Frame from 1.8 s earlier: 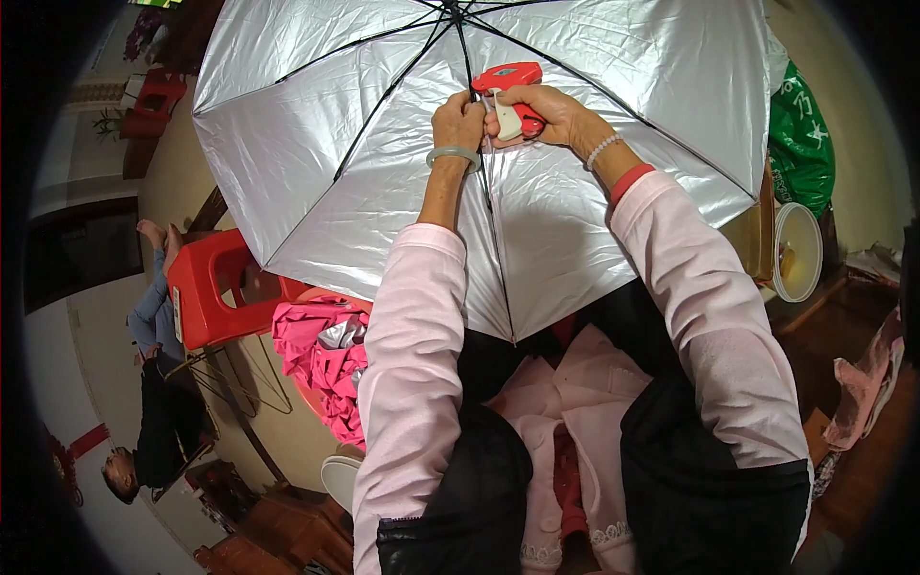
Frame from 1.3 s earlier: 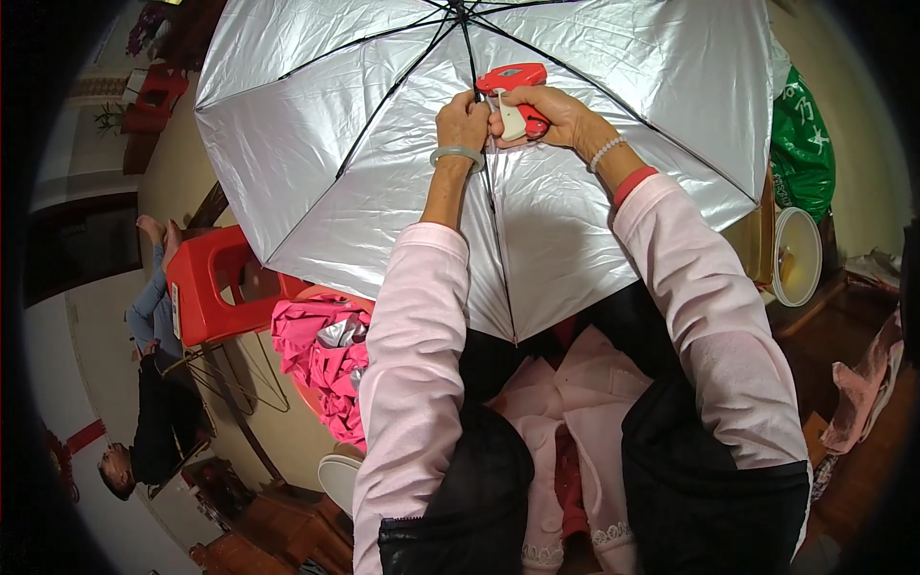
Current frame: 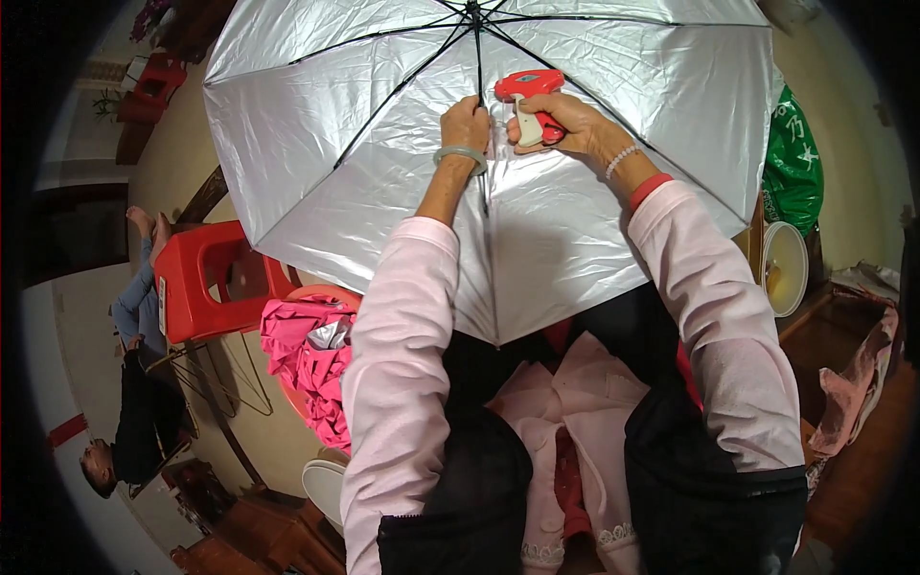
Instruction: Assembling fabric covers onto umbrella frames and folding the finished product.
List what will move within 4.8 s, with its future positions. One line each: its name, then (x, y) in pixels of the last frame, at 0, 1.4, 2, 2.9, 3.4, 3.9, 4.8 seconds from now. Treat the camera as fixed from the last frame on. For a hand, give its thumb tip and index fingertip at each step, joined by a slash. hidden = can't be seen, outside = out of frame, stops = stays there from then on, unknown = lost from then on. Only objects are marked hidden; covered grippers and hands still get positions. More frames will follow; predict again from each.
red and white tagging gun: (532, 96) (509, 102) stops
right hand: (522, 104)/(513, 107) (493, 108)/(486, 108) (504, 101)/(492, 104) (500, 106)/(486, 109) stops

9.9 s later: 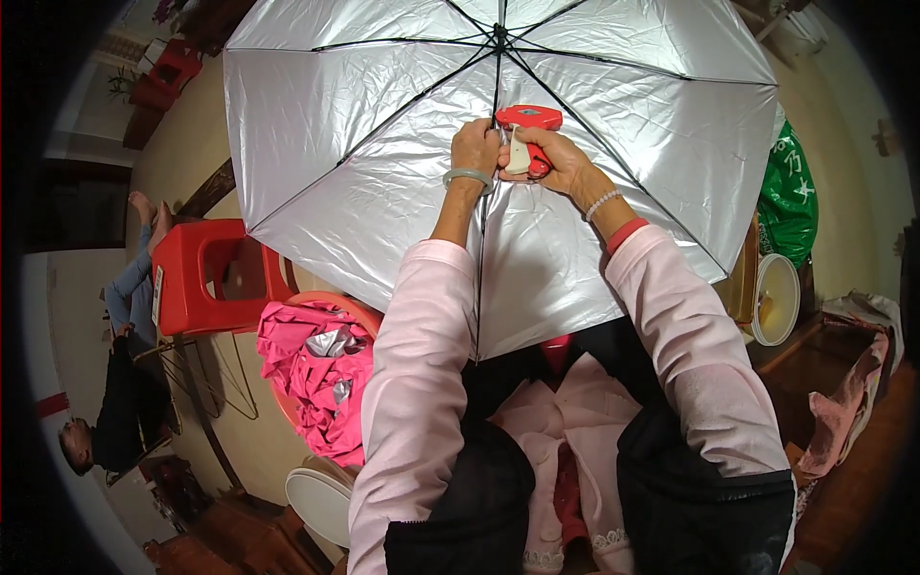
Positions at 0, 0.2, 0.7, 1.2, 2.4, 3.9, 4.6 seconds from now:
red and white tagging gun: (528, 131) (527, 130) (527, 130) (566, 125) (520, 125) stops

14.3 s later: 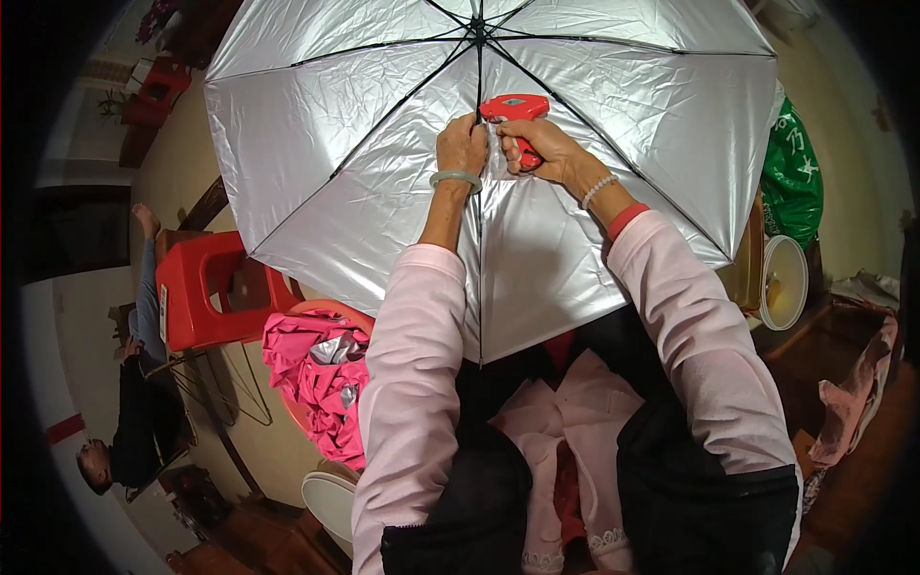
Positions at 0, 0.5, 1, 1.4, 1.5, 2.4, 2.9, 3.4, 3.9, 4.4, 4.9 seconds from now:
red and white tagging gun: (517, 121) (536, 115) (539, 112) (529, 121) (526, 121) (525, 125) (534, 128) (534, 127) (531, 119) (532, 123) (528, 134)
left hand: (481, 125)/(477, 119) (475, 125)/(473, 122) (484, 125)/(470, 128) (492, 129)/(485, 119) (494, 131)/(485, 121) (492, 132)/(485, 124) (493, 130)/(487, 124) (491, 131)/(487, 123) (491, 130)/(489, 124) (496, 136)/(500, 130) (491, 140)/(499, 133)
right hand: (503, 127)/(504, 132) (526, 117)/(516, 119) (528, 120)/(521, 115) (512, 127)/(509, 127) (510, 130)/(506, 131) (506, 133)/(501, 136) (524, 125)/(513, 126) (525, 123)/(512, 128) (521, 120)/(509, 125) (527, 126)/(514, 133) (519, 135)/(507, 142)

